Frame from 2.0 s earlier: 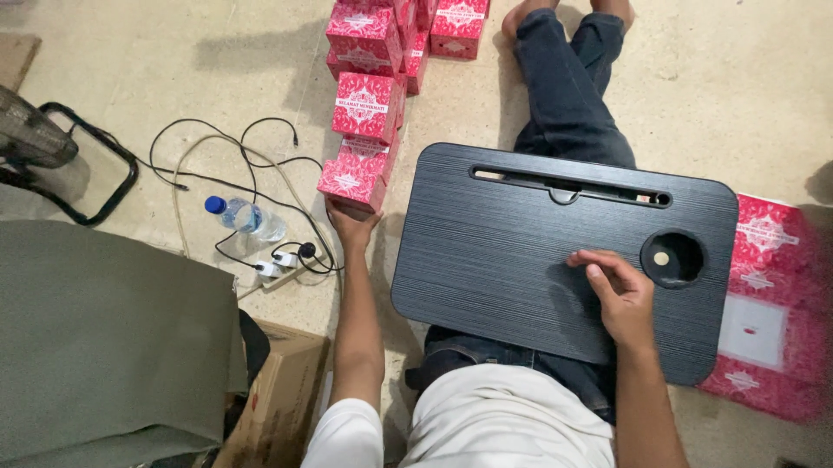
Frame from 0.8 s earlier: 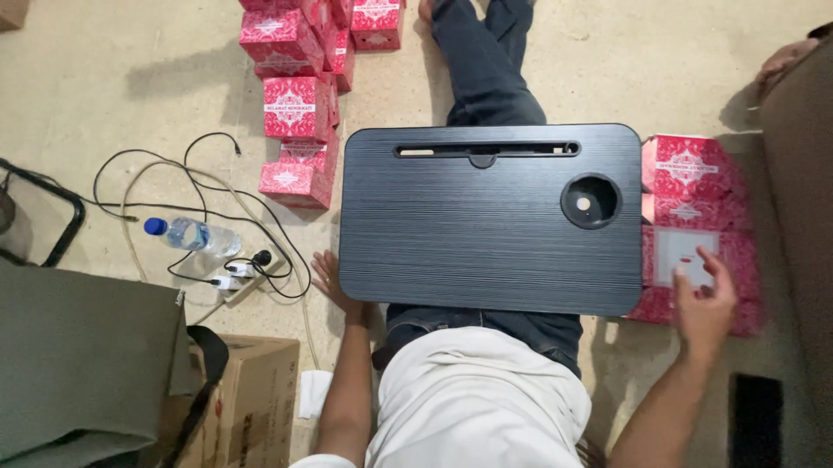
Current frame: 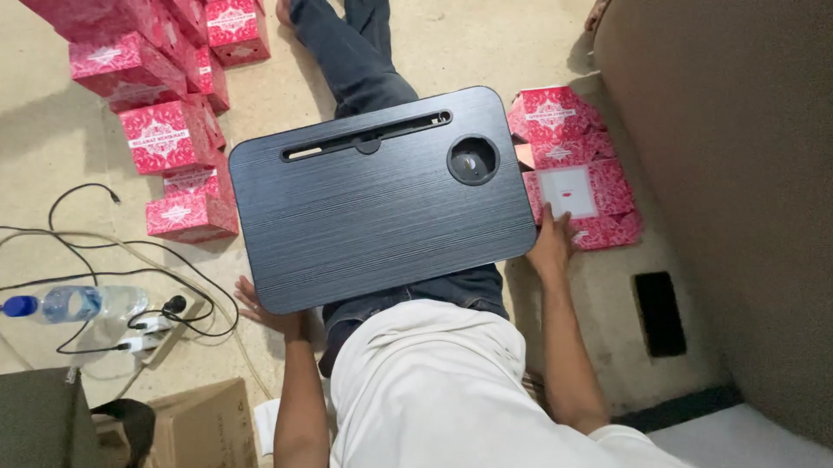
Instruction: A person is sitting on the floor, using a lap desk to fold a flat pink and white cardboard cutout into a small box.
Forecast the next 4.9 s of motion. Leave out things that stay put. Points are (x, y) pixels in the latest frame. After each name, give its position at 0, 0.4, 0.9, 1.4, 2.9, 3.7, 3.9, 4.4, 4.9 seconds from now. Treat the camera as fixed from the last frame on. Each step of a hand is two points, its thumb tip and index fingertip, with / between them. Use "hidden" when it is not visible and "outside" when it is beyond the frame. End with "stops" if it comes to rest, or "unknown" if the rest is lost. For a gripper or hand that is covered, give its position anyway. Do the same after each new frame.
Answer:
flat pink and white cardboard cutout: (569, 172) (565, 176) (591, 104) (453, 155) (374, 230) (366, 220) stops
left hand: (281, 285)/(244, 275) (283, 281)/(243, 278) (281, 285)/(250, 278) (298, 282)/(262, 275) (447, 239)/(420, 187) (451, 241)/(427, 187) (450, 238)/(426, 184) (449, 230)/(417, 210) (445, 230)/(414, 214)
right hand: (519, 237)/(549, 204) (537, 252)/(553, 218) (648, 144)/(639, 110) (625, 120)/(611, 104) (453, 266)/(441, 238) (451, 215)/(450, 183) (446, 202)/(448, 173) (445, 261)/(443, 225) (434, 241)/(443, 212)

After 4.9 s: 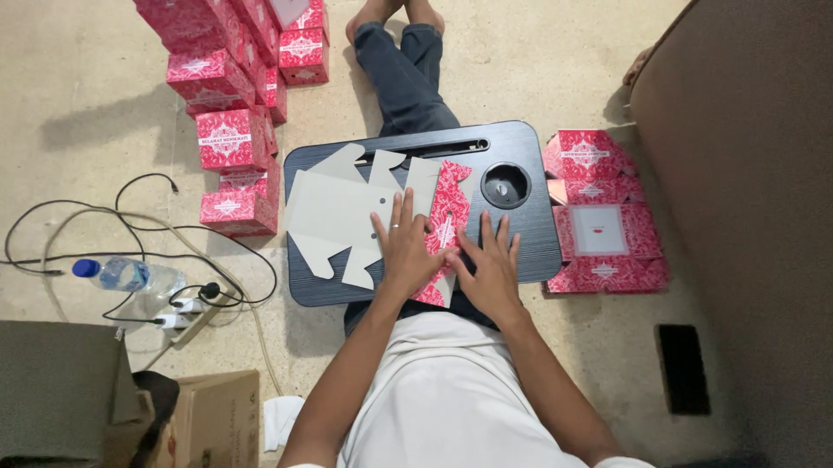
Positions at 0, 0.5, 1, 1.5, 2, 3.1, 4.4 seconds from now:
flat pink and white cardboard cutout: (384, 224) (378, 222) (376, 225) (376, 225) (378, 224) (384, 227) (441, 243)
left hand: (459, 249)/(432, 232) (455, 246)/(432, 231) (458, 250)/(430, 231) (458, 252)/(429, 230) (461, 252)/(431, 234) (431, 235)/(425, 235) (439, 242)/(449, 231)
right hand: (447, 259)/(459, 233) (454, 219)/(459, 203) (462, 272)/(453, 249) (460, 226)/(456, 208) (467, 269)/(457, 252) (464, 268)/(465, 251) (470, 272)/(484, 235)

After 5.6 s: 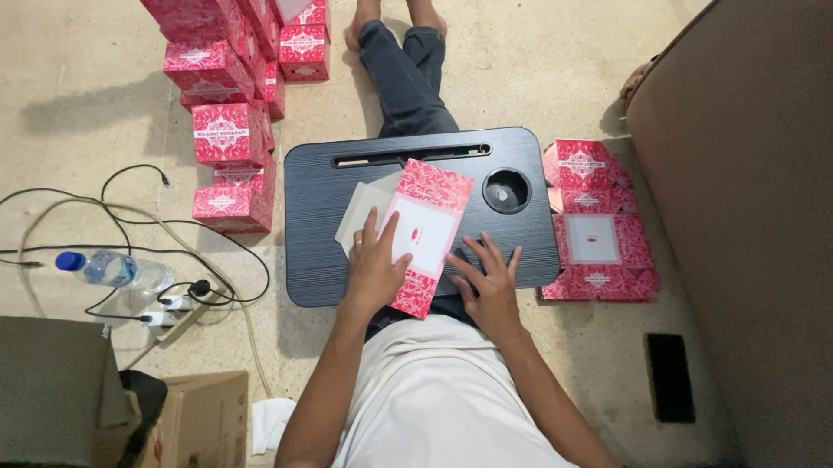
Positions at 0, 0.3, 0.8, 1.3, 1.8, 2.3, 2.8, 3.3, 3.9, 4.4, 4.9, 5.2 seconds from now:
flat pink and white cardboard cutout: (410, 234) (411, 234) (413, 230) (411, 229) (411, 226) (411, 221) (412, 218) (407, 216) (432, 211) (489, 291) (488, 266) (467, 231)
left hand: (408, 257)/(396, 214) (418, 260)/(399, 210) (404, 252)/(414, 214) (404, 273)/(384, 210) (408, 267)/(411, 244) (394, 250)/(392, 224) (433, 264)/(418, 223) (430, 261)/(414, 221) (416, 243)/(412, 216) (408, 316)/(416, 325) (438, 308)/(447, 289) (386, 263)/(386, 273)
right hand: (454, 277)/(446, 258) (452, 278)/(441, 269) (453, 279)/(441, 276) (446, 282)/(440, 268) (445, 284)/(437, 267) (443, 285)/(437, 272) (445, 275)/(437, 261) (453, 227)/(448, 215) (448, 309)/(436, 297) (505, 261)/(473, 248) (577, 249)/(514, 229) (612, 246)/(542, 210)

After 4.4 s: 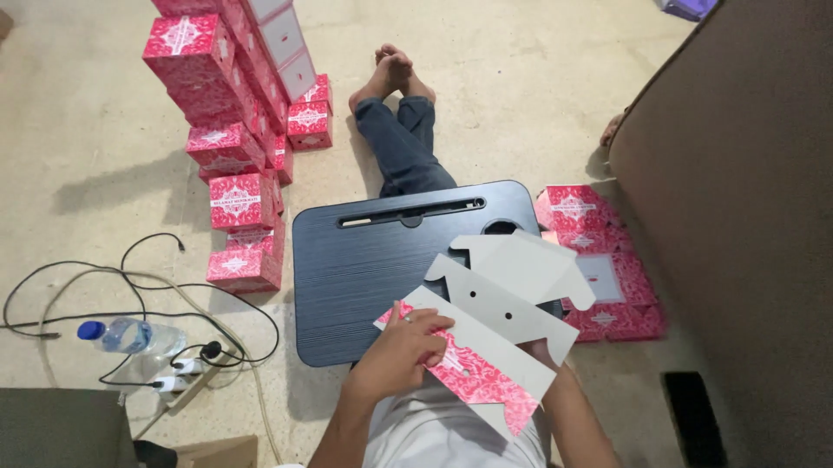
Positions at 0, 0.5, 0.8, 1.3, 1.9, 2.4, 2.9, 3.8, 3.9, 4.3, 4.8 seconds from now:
flat pink and white cardboard cutout: (488, 328) (486, 304) (462, 272) (427, 273) (398, 271) (398, 271) (399, 264) stops
left hand: (413, 359)/(421, 367) (442, 349)/(449, 329) (389, 308)/(389, 317) (401, 297)/(411, 287) (432, 288)/(393, 248) (432, 302)/(405, 261) (434, 295)/(405, 257) unknown
right hand: (499, 298)/(469, 288) (568, 282)/(507, 266) (600, 276)/(532, 247) (529, 275)/(516, 255) (441, 332)/(432, 307) (432, 353)/(431, 301) (431, 283)/(449, 242) (430, 329)/(444, 284) (427, 318)/(443, 273) (413, 269)/(433, 229) (431, 325)/(450, 281)

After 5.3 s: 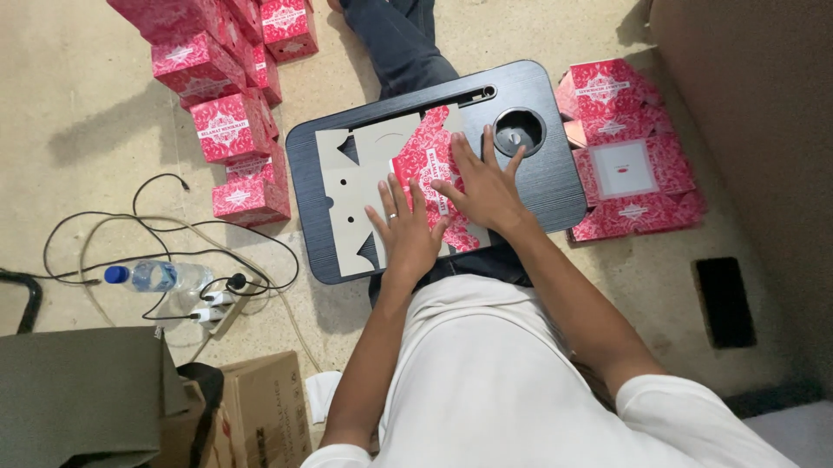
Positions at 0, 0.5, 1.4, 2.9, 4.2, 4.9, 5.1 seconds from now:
flat pink and white cardboard cutout: (404, 189) (408, 186) (412, 156) (435, 137) (408, 161) (412, 173) (418, 165)
left hand: (448, 219)/(415, 179) (449, 217)/(405, 173) (485, 246)/(498, 207) (447, 235)/(461, 229) (484, 232)/(470, 252) (492, 245)/(491, 238) (488, 247)/(482, 251)
right hand: (429, 183)/(453, 139) (449, 271)/(461, 215) (487, 227)/(496, 197) (491, 215)/(492, 205) (498, 198)/(502, 241) (527, 182)/(520, 233) (560, 161)/(536, 208)

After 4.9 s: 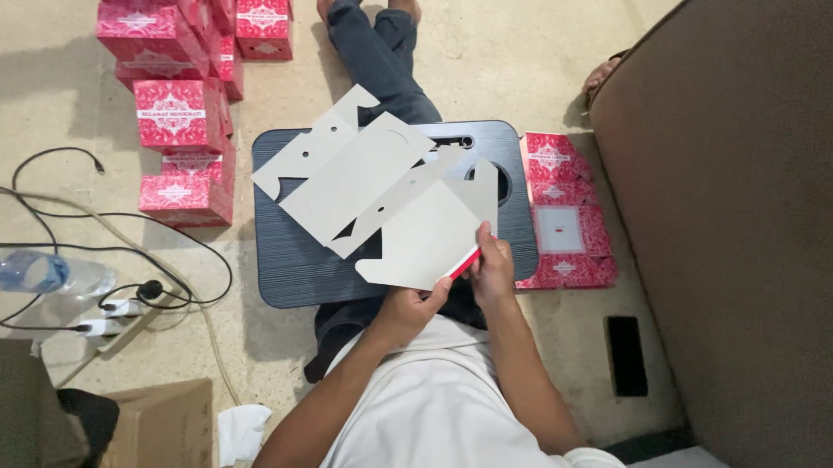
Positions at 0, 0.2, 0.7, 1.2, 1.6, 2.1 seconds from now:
flat pink and white cardboard cutout: (384, 198) (391, 191) (378, 162) (434, 156) (430, 167) (451, 184)
left hand: (456, 278)/(453, 271) (449, 278)/(441, 282) (400, 256)/(397, 277) (387, 249)/(383, 270) (450, 277)/(447, 254) (425, 296)/(426, 291)
right hand: (486, 224)/(474, 269) (517, 210)/(492, 248) (460, 239)/(457, 232) (460, 253)/(466, 256) (450, 266)/(460, 270) (440, 278)/(451, 263)

